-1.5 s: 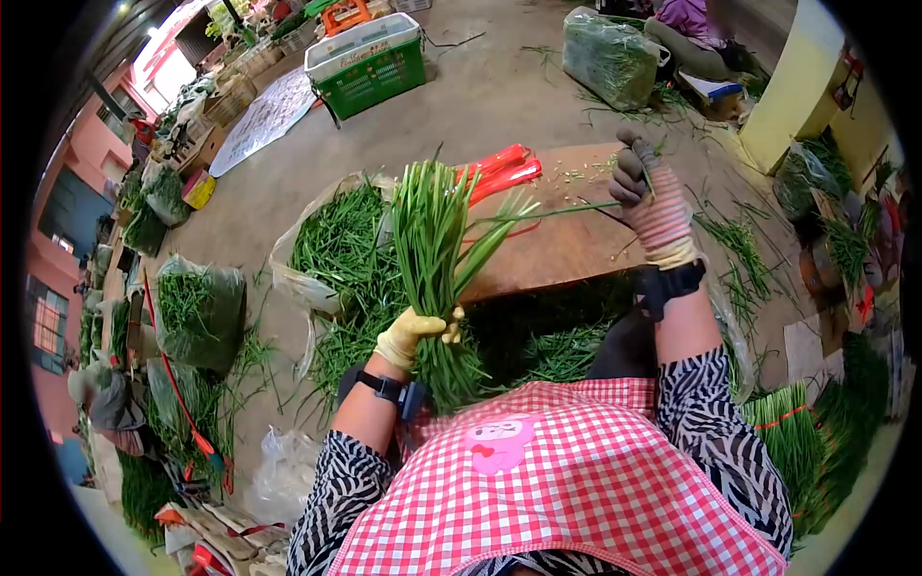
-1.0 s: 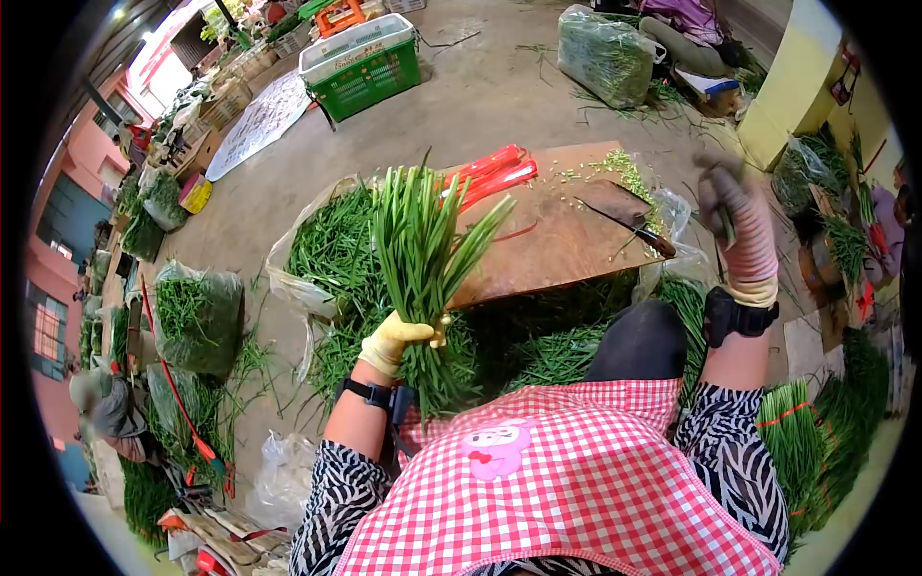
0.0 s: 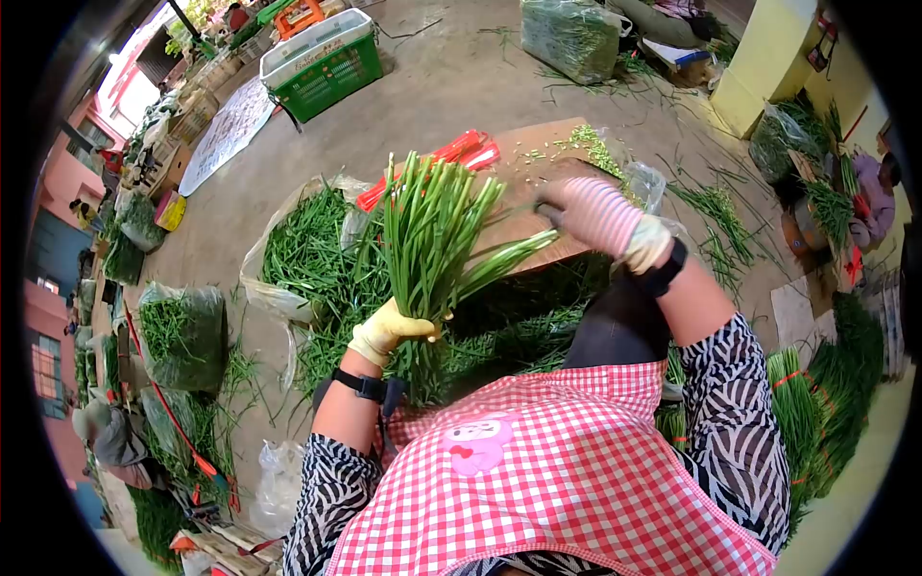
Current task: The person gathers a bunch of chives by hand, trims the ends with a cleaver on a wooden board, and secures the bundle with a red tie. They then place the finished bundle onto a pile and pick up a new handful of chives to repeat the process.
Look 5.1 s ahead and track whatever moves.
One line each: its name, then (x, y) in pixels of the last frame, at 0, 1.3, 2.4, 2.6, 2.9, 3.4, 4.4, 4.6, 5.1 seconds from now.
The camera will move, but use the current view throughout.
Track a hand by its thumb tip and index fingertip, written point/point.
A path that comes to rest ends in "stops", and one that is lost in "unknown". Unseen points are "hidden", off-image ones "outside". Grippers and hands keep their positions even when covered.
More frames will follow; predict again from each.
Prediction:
bunch of green chives: (429, 262) (402, 262) (425, 264) (424, 265) (426, 264) (423, 272) (424, 271) (416, 275) (437, 278)
left hand: (433, 329)/(447, 302) (422, 313)/(428, 298) (444, 312)/(442, 289) (442, 313)/(440, 288) (443, 311)/(441, 285) (436, 324)/(441, 302) (431, 327)/(446, 310) (425, 329)/(440, 315) (439, 335)/(451, 314)
right hand: (543, 209)/(543, 201) (551, 253)/(544, 231) (452, 226)/(459, 229) (457, 226)/(463, 230) (448, 227)/(452, 219) (539, 159)/(520, 156) (476, 205)/(471, 215) (526, 194)/(522, 199) (475, 246)/(494, 224)

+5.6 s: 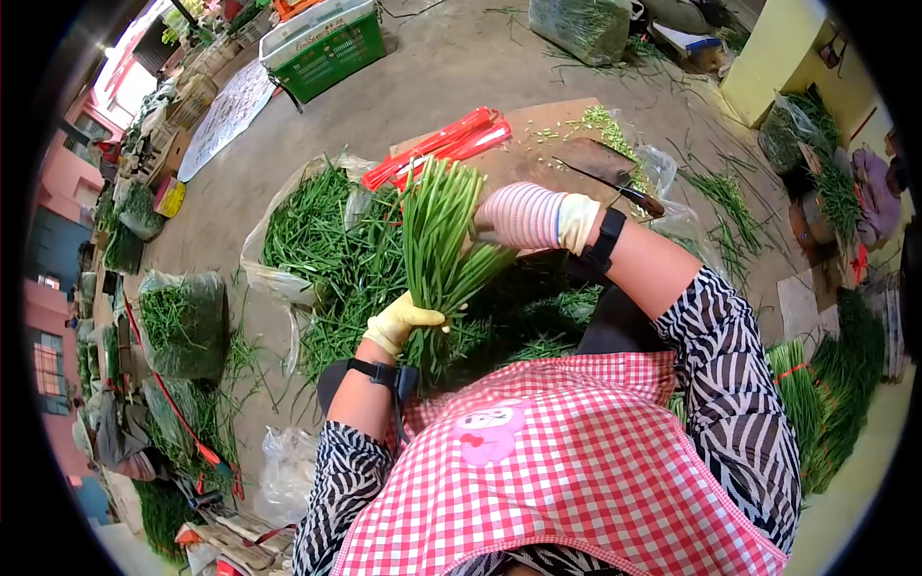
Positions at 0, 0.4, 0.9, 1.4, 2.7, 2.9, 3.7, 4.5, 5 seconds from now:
bunch of green chives: (436, 259) (425, 262) (446, 251) (432, 253) (457, 253) (457, 250) (468, 254) stops
left hand: (444, 320)/(460, 291) (435, 315)/(448, 288) (451, 313)/(461, 288) (442, 311)/(452, 286) (458, 307)/(460, 283) (462, 303)/(462, 274) (458, 309)/(461, 281) stops
right hand: (483, 238)/(482, 232) (573, 141)/(562, 139) (486, 226)/(491, 213) (554, 262)/(535, 225) (482, 221)/(471, 186) (455, 223)/(457, 170) (502, 154)/(506, 145) (486, 185)/(484, 183) (488, 200)/(488, 170)

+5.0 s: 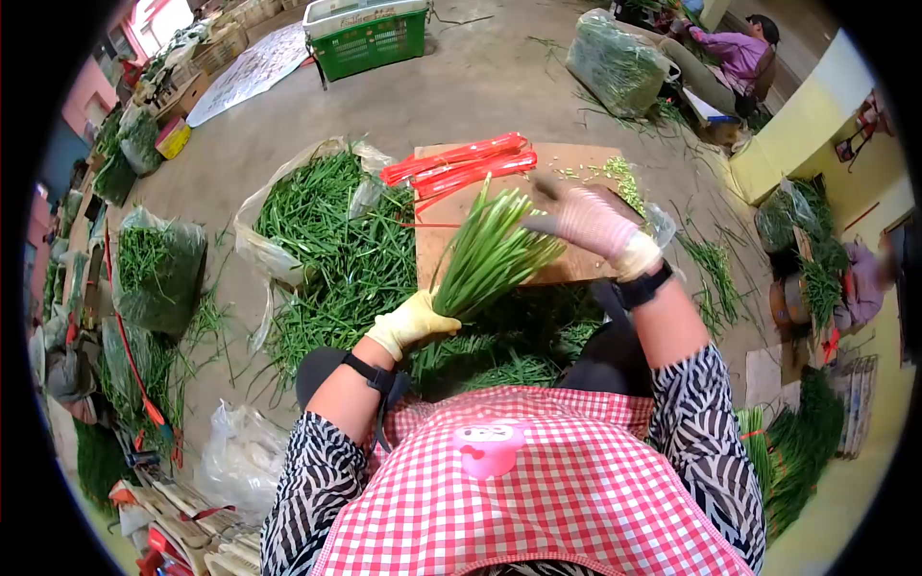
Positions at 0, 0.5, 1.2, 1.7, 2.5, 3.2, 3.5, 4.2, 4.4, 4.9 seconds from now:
bunch of green chives: (480, 266) (483, 267) (525, 195) (465, 240) (453, 267) (440, 265) (444, 261) (459, 265) (458, 268) (442, 264)
left hand: (459, 329)/(466, 308) (461, 329)/(471, 305) (507, 278)/(494, 231) (477, 320)/(498, 291) (460, 322)/(469, 304) (449, 317)/(458, 305) (455, 313)/(463, 295) (473, 317)/(480, 295) (469, 322)/(477, 301) (450, 319)/(460, 305)
right hand: (525, 223)/(527, 195) (601, 194)/(596, 191) (498, 215)/(494, 209) (457, 273)/(461, 247) (513, 221)/(511, 217) (581, 222)/(570, 211) (530, 230)/(527, 195) (492, 221)/(493, 189) (494, 225)/(492, 203) (694, 138)/(685, 114)

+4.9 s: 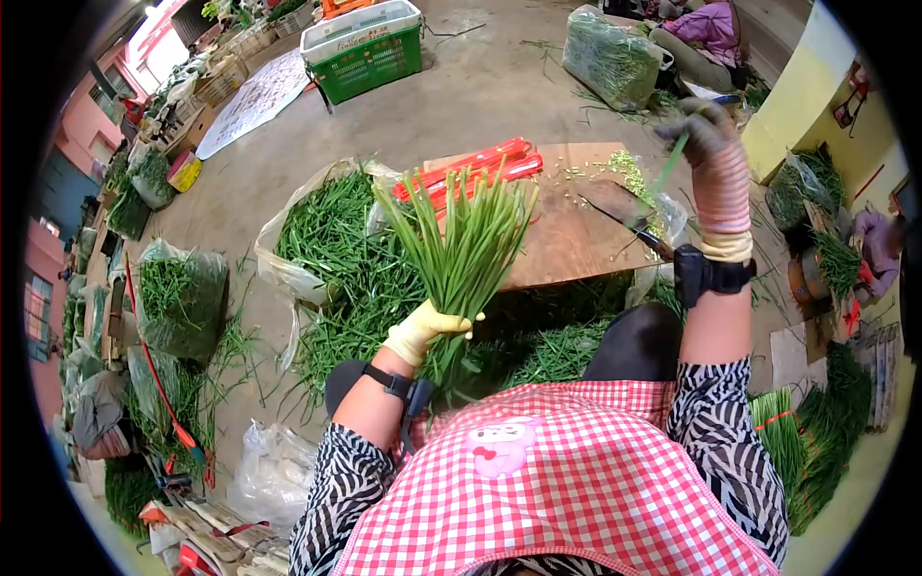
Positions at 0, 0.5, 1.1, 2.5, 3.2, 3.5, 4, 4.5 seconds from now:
bunch of green chives: (458, 271) (466, 272) (455, 272) (503, 201) (533, 281) (562, 338) (570, 342) (503, 303)
left hand: (469, 323)/(479, 309) (471, 326)/(481, 315) (468, 321)/(477, 307) (546, 280)/(514, 236) (520, 245)/(533, 226) (515, 265)/(527, 250) (530, 269)/(547, 254) (422, 215)/(429, 203)
right hand: (685, 120)/(674, 98) (533, 221)/(531, 208) (595, 217)/(589, 200) (487, 223)/(486, 216) (552, 341)/(561, 276) (554, 276)/(558, 267) (488, 263)/(482, 259) (548, 170)/(532, 151)

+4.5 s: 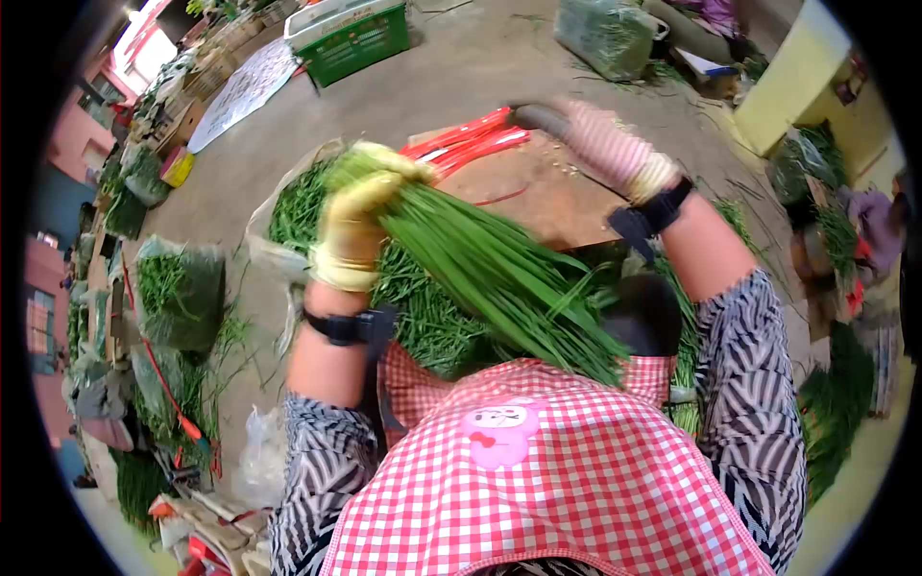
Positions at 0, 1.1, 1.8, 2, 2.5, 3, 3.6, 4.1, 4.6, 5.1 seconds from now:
bunch of green chives: (483, 266) (258, 214) (271, 210) (277, 215) (273, 226) (267, 218) (246, 223) (281, 232) (258, 279) (259, 267)
left hand: (392, 177)/(400, 165) (129, 188)/(136, 177) (150, 183)/(156, 172) (152, 189)/(156, 179) (148, 197)/(154, 185) (136, 205)/(141, 189) (121, 219)/(115, 203) (149, 196)/(140, 175) (135, 235)/(134, 215) (144, 241)/(143, 225)
right hand: (528, 125)/(512, 110) (423, 229)/(412, 219) (405, 223)/(407, 217) (409, 216)/(400, 213) (416, 215)/(415, 205) (414, 257)/(402, 245) (415, 240)/(422, 239) (340, 194)/(340, 208) (542, 253)/(535, 249) (467, 274)/(449, 267)

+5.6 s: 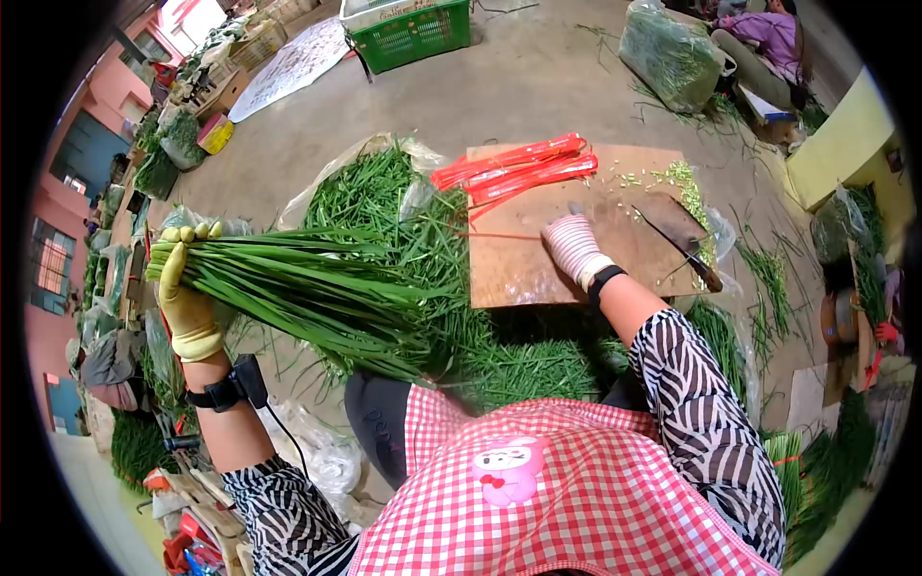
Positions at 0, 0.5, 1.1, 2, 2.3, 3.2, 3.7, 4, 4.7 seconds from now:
bunch of green chives: (295, 288) (337, 278) (459, 306) (618, 307) (624, 295) (597, 291) stops
single red tie: (521, 238) (588, 232) (597, 234) (634, 226) stops
left hand: (178, 251)/(178, 230) (206, 220)/(207, 197) (356, 187)/(358, 156) (636, 197)/(628, 172) (569, 249)/(567, 213) (563, 255)/(565, 230) (512, 279)/(526, 261) (470, 274)/(486, 246) (479, 293)/(502, 264)
right hand: (554, 236)/(552, 237) (621, 234)/(621, 231) (593, 267)/(585, 240) (590, 265)/(603, 236) (605, 239)/(604, 231) (572, 220)/(614, 206) (769, 377)/(768, 373) (717, 440)/(727, 428) (711, 443)/(712, 441)

